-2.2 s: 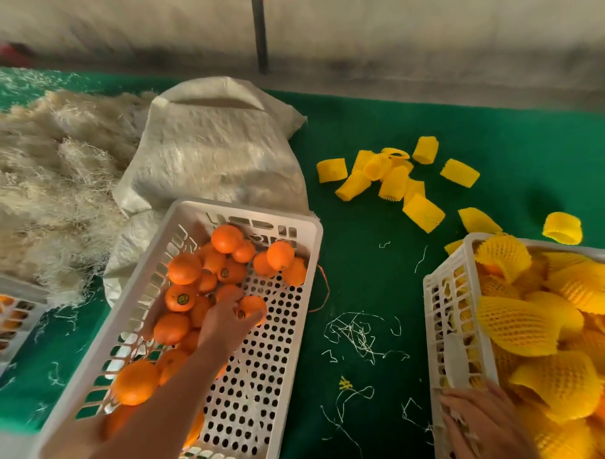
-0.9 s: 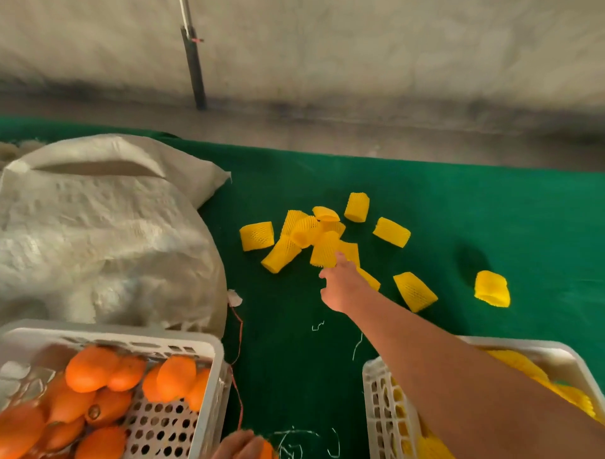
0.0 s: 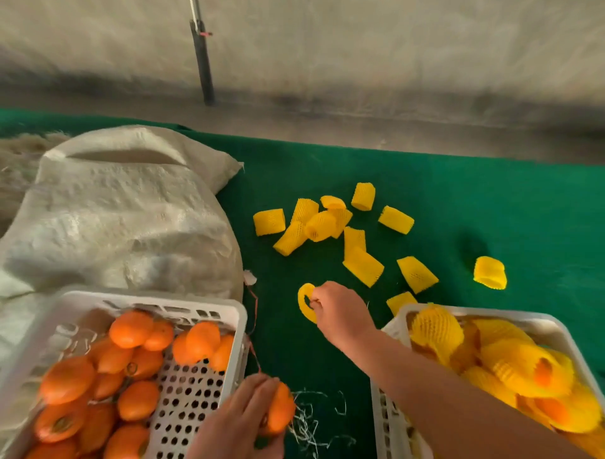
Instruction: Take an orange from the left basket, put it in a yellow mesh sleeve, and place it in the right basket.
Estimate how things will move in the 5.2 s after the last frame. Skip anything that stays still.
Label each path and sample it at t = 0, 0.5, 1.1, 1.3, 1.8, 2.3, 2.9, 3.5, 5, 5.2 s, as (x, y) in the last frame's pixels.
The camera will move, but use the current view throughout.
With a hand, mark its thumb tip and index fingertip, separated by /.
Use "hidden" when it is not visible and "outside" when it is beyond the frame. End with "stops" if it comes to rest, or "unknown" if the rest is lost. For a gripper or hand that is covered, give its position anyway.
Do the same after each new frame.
yellow mesh sleeve: (331, 340) outside outside outside outside outside outside outside outside outside

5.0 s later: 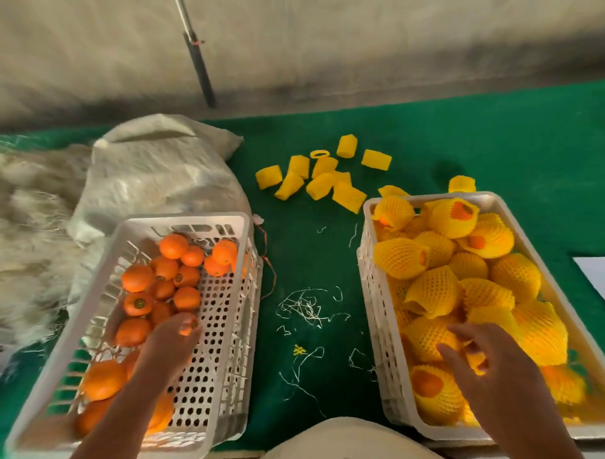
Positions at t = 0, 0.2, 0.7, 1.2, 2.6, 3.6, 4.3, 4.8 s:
orange: (187, 298) (187, 298) (183, 296) (189, 272) hidden (308, 312) (283, 286) (310, 277)
yellow mesh sleeve: (349, 197) (349, 197) (349, 197) (349, 197) hidden (324, 288) (319, 314) (328, 310)
left hand: (200, 326)/(198, 322) (204, 328)/(196, 324) (194, 304)/(176, 287) (190, 265)/(189, 270) unknown
right hand: (438, 352)/(445, 331) (399, 363)/(400, 343) (390, 348)/(387, 327) (358, 308)/(354, 294) unknown

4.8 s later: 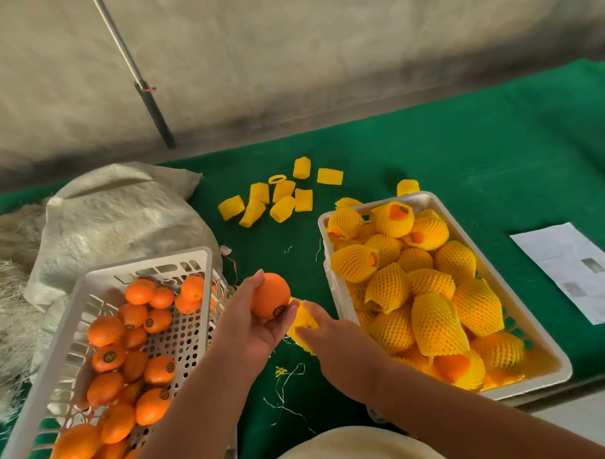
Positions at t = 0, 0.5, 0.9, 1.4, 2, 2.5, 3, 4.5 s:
orange: (269, 295) (286, 305) (295, 319) (296, 326) (293, 325) (310, 320) (408, 235) (406, 253)
yellow mesh sleeve: (302, 325) (310, 328) (303, 308) (297, 314) (296, 315) (309, 312) (410, 235) (409, 252)
left hand: (267, 272)/(272, 288) (286, 287)/(287, 299) (311, 324)/(290, 305) (311, 341)/(293, 309) (313, 350)/(282, 308) (323, 361)/(303, 318) (253, 379)/(227, 336) (206, 407)/(199, 400)
right hand: (322, 351)/(300, 336) (306, 337)/(300, 304) (302, 342)/(306, 288) (297, 349)/(298, 299) (282, 349)/(307, 277) (291, 327)/(319, 278) (398, 241)/(423, 218) (337, 309)/(334, 287)

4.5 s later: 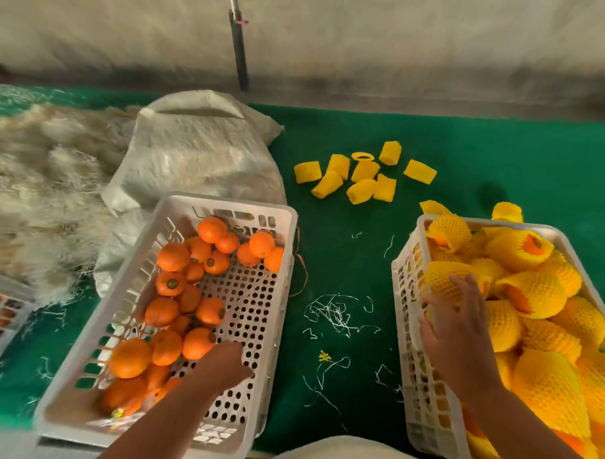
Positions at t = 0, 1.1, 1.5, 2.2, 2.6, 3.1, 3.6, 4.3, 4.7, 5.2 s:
orange: (210, 310) (292, 243) (320, 252) (323, 245) (327, 253) (379, 342) (356, 308) (383, 313) (386, 327) (370, 319)
yellow mesh sleeve: (435, 208) (435, 208) (435, 208) (412, 198) (375, 241) (374, 302) (386, 330) (396, 314) (393, 311) (381, 316)
left hand: (250, 366)/(243, 356) (312, 258)/(286, 229) (338, 281)/(323, 240) (340, 249)/(322, 236) (344, 278)/(331, 234) (395, 369)/(394, 327) (370, 301)/(350, 300) (415, 329)/(376, 303) (400, 350)/(378, 310) (386, 343)/(366, 310)
right hand: (424, 324)/(426, 301) (389, 235)/(394, 218) (399, 209)/(405, 207) (411, 195)/(407, 189) (375, 225)/(373, 223) (373, 289)/(368, 280) (399, 339)/(385, 303) (390, 334)/(393, 292) (390, 345)/(397, 294) (409, 362)/(424, 313)

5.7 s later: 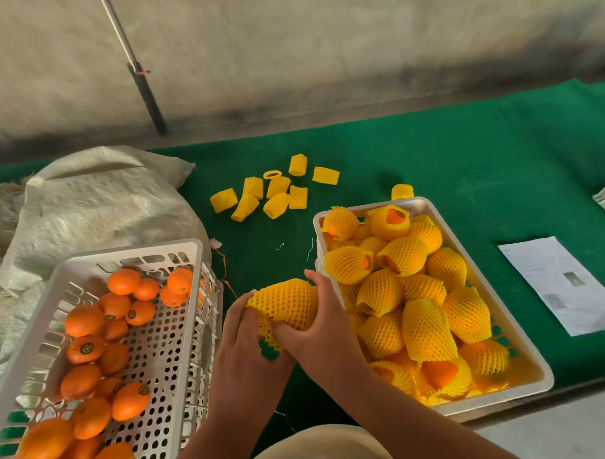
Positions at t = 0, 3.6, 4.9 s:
orange: (285, 306) (358, 226) (358, 226)
yellow mesh sleeve: (285, 305) (358, 226) (358, 226)
yellow mesh sleeve: (276, 205) (276, 205) (253, 237)

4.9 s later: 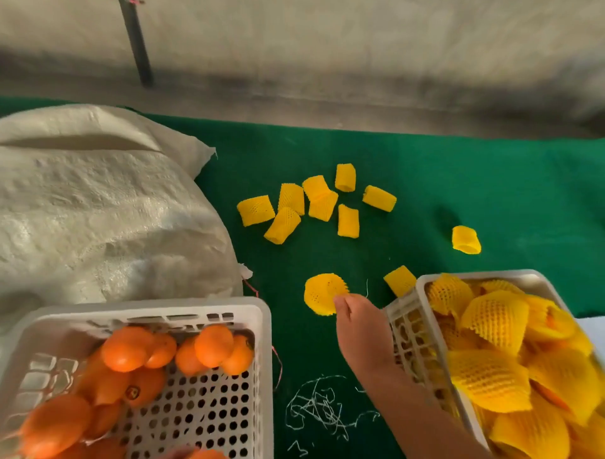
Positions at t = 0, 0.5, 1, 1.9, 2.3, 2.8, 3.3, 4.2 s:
yellow mesh sleeve: (325, 293) outside outside outside outside outside outside outside
right hand: (340, 295)/(340, 317) outside outside outside outside outside outside outside

